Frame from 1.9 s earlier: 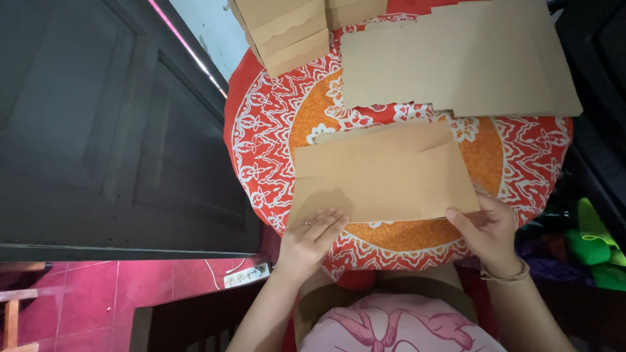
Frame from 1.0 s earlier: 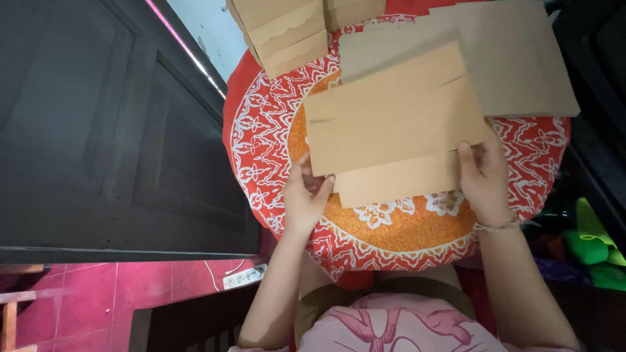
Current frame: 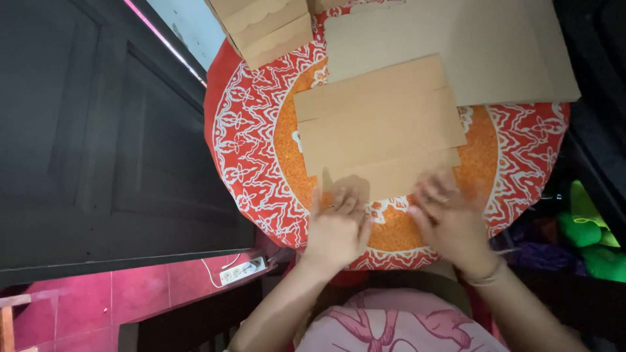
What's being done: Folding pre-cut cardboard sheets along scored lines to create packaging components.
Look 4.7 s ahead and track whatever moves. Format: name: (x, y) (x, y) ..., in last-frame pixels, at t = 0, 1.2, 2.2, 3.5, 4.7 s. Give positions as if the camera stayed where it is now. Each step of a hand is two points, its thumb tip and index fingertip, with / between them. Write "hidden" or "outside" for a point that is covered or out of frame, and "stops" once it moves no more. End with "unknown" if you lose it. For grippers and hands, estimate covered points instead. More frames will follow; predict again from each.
pre-cut brown cardboard sheet: (379, 127) (378, 103) (387, 186) (371, 186) (373, 205)
left hand: (371, 220)/(365, 202) (340, 204)/(328, 159) (302, 187)/(295, 168) (306, 186)/(298, 152) (374, 177)/(361, 136)
right hand: (409, 208)/(413, 193) (456, 105)/(461, 91) (439, 167)/(449, 157) (418, 136)/(420, 103) (412, 187)/(411, 132)

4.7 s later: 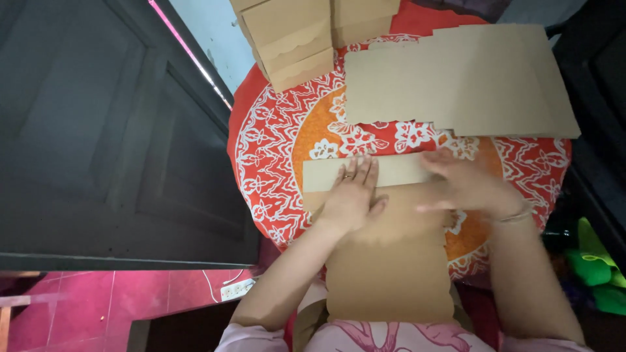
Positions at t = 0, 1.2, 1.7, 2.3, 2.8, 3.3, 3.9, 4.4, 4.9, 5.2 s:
pre-cut brown cardboard sheet: (383, 225) (386, 229) (387, 226) (398, 107) (382, 131) (383, 138) (384, 138) (385, 137) (381, 138) (381, 142)
left hand: (385, 199)/(375, 160) (387, 191)/(377, 158) (357, 197)/(337, 157) (317, 101)/(326, 30) (349, 205)/(359, 193) (374, 201)/(382, 172) (357, 230)/(348, 191) (366, 225)/(354, 189) (364, 206)/(346, 165) (361, 212)/(353, 175)
right hand: (421, 210)/(421, 159) (392, 188)/(392, 157) (402, 189)/(415, 153) (494, 58)/(453, 35) (423, 200)/(408, 192) (408, 189)/(399, 176) (412, 220)/(431, 187) (397, 214)/(405, 188) (430, 204)/(463, 153) (441, 202)/(470, 156)

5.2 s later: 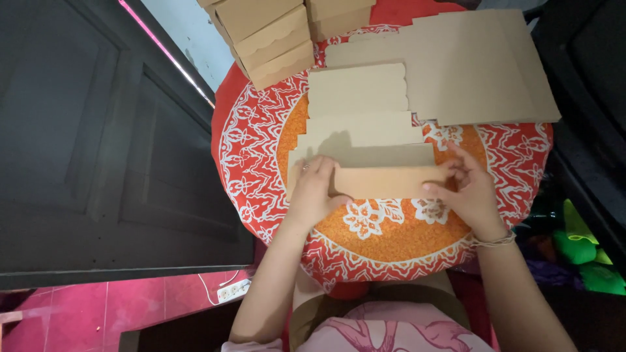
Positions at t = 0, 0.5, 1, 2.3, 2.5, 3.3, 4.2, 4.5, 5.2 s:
pre-cut brown cardboard sheet: (364, 135) (366, 159) (374, 168) (406, 162) (408, 159) (406, 156) (410, 159) (414, 158) (421, 152)
left hand: (348, 206)/(337, 169) (300, 196)/(301, 204) (308, 181)/(299, 181) (333, 234)/(340, 218) (340, 212)/(333, 207) (332, 239)/(333, 206) (331, 228)/(337, 230) (367, 244)/(342, 202) (371, 205)/(361, 182)
right hand: (426, 192)/(452, 144) (398, 250)/(389, 221) (439, 178)/(433, 172) (479, 196)/(463, 162) (388, 229)/(373, 212) (359, 234)/(353, 209) (368, 245)/(363, 221) (361, 259)/(361, 211) (397, 221)/(396, 195)

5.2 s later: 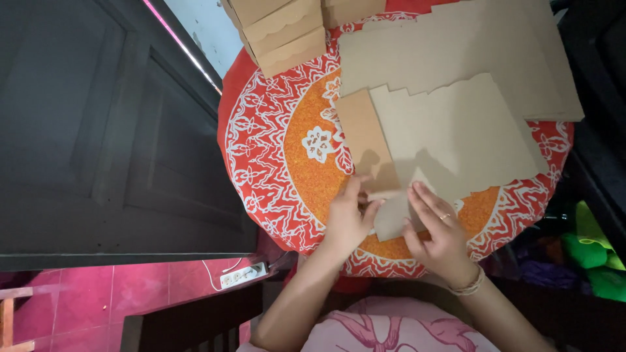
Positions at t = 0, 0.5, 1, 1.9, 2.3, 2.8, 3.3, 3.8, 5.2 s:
pre-cut brown cardboard sheet: (435, 149) (437, 146) (438, 148) (431, 157) (418, 161) (425, 159) (429, 154) (430, 154) (440, 153)
left hand: (380, 202)/(370, 177) (383, 225)/(386, 189) (381, 226)/(383, 194) (374, 243)/(344, 196) (331, 155)/(305, 134) (316, 141)/(320, 128) (350, 190)/(327, 139) (356, 193)/(323, 140) (349, 166)/(341, 140)
right hand: (406, 219)/(407, 193) (390, 226)/(385, 199) (383, 224)/(386, 195) (375, 238)/(358, 201) (343, 177)/(329, 164) (334, 162)/(332, 108) (349, 164)/(330, 141) (355, 173)/(342, 138) (354, 121)/(376, 105)

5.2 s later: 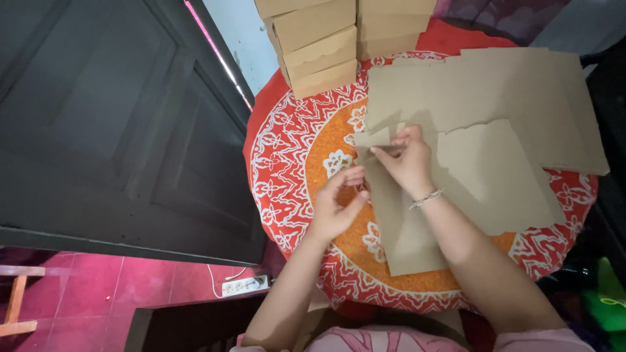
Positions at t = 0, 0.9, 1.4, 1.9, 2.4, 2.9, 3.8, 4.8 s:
pre-cut brown cardboard sheet: (458, 191) (464, 188) (456, 186) (458, 188) (458, 187) (444, 187) (436, 190) (427, 187)
left hand: (367, 192)/(363, 167) (387, 213)/(366, 140) (387, 211)/(375, 171) (397, 211)/(375, 162) (388, 219)/(359, 162) (333, 157)/(314, 153) (342, 157)/(321, 131) (400, 257)/(384, 250)
right hand: (376, 150)/(399, 137) (389, 156)/(387, 152) (386, 190)/(371, 158) (395, 199)/(378, 164) (399, 187)/(403, 152) (361, 213)/(354, 174) (356, 229)/(342, 192) (429, 262)/(421, 224)

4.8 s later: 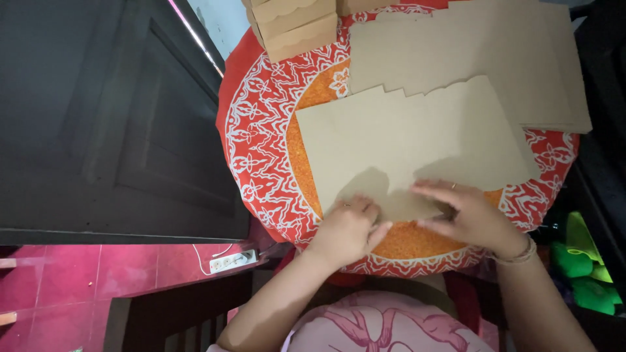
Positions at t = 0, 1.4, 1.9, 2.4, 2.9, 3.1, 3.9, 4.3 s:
left hand: (389, 225)/(373, 218) (397, 225)/(390, 199) (377, 227)/(358, 187) (370, 221)/(377, 205) (387, 265)/(390, 195) (392, 277)/(392, 198) (364, 149)/(335, 96) (358, 138)/(345, 93)
right hand: (418, 228)/(410, 190) (411, 217)/(402, 200) (414, 211)/(419, 179) (431, 207)/(424, 206) (431, 204)/(422, 207) (420, 205)/(406, 203) (378, 125)/(379, 76) (379, 128)/(373, 106)

